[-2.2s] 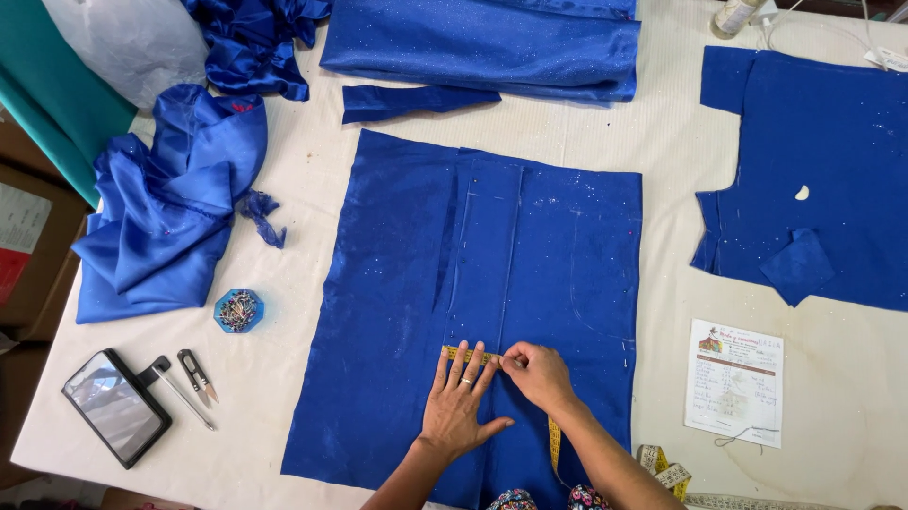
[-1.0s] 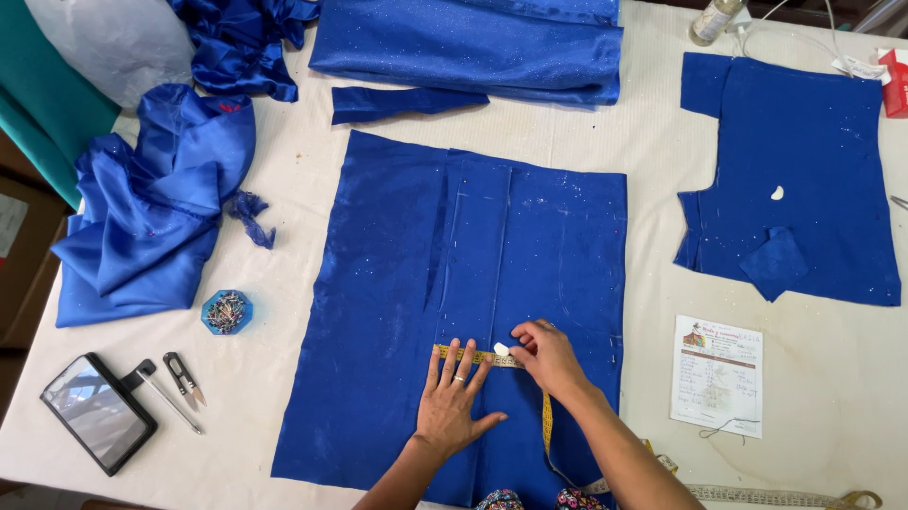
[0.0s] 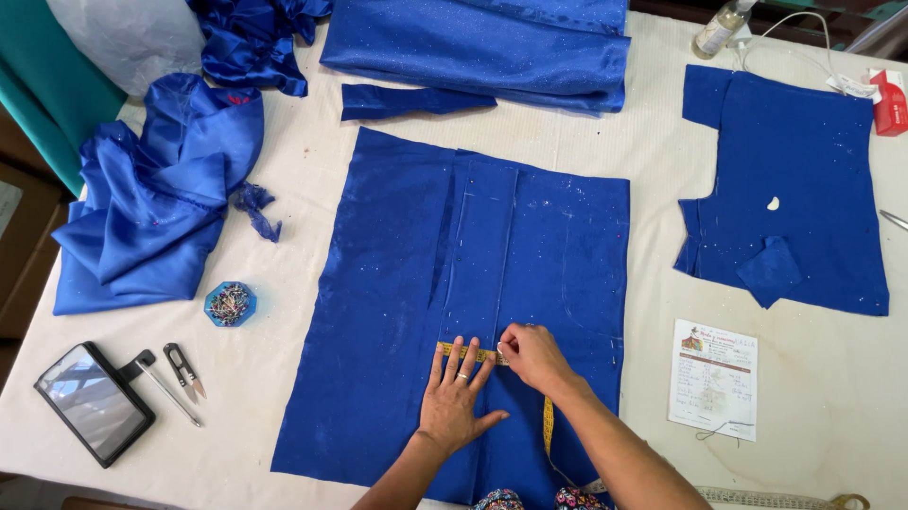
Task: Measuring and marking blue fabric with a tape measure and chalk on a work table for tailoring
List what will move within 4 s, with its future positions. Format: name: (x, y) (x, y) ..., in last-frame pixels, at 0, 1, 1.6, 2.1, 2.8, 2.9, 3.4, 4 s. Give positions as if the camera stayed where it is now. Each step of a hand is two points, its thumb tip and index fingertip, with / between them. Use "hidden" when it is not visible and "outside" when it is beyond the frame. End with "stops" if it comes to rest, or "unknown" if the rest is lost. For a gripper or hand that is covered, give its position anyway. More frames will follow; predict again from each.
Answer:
yellow and white tape measure: (548, 414) (547, 441) (548, 449) (548, 419) (547, 430) (556, 454) (566, 468) (646, 481)
white tailor's chalk: (501, 348) (499, 368) (512, 368) (523, 369) hidden hidden hidden hidden
left hand: (510, 414)/(495, 353) (508, 414)/(494, 354) (508, 415)/(494, 354) (508, 415)/(494, 354) (474, 368)/(492, 353) (472, 360)/(491, 354) (475, 343)/(481, 335) (482, 498)/(489, 501)
right hand: (500, 346)/(503, 352) (501, 367)/(504, 375) (500, 365)/(503, 374) (526, 372)/(521, 369) (540, 404)/(550, 401) (539, 403)/(550, 400) (544, 400)/(557, 391) outside

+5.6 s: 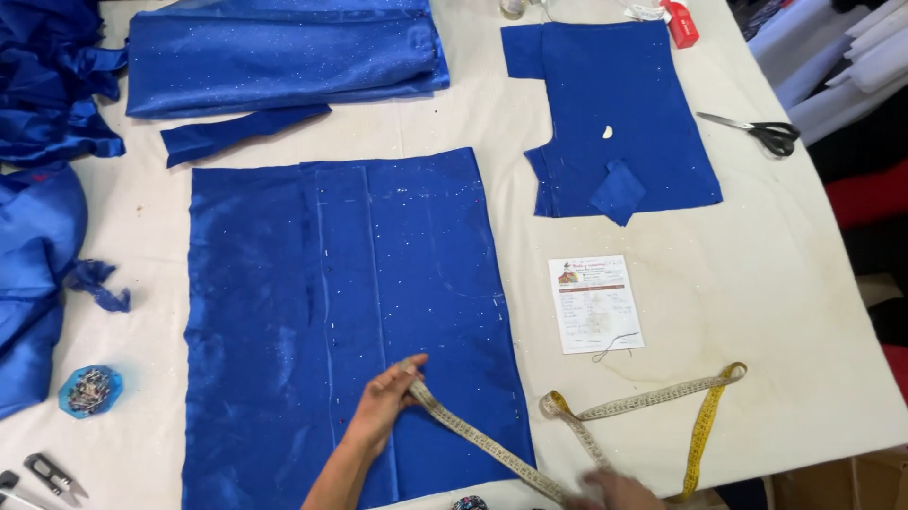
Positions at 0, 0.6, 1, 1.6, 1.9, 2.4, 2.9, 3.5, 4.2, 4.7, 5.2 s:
yellow and white tape measure: (556, 408) outside (583, 493) (580, 481) (576, 481) (582, 485) (581, 486) (578, 486) (579, 485) (575, 486) (571, 487)
left hand: (414, 369)/(429, 361) (422, 421)/(426, 414) (424, 362)/(424, 350) (426, 421)/(422, 365) (425, 423)/(420, 365) (427, 420)/(422, 362) (429, 425)/(423, 360) (427, 441)/(422, 361) stops

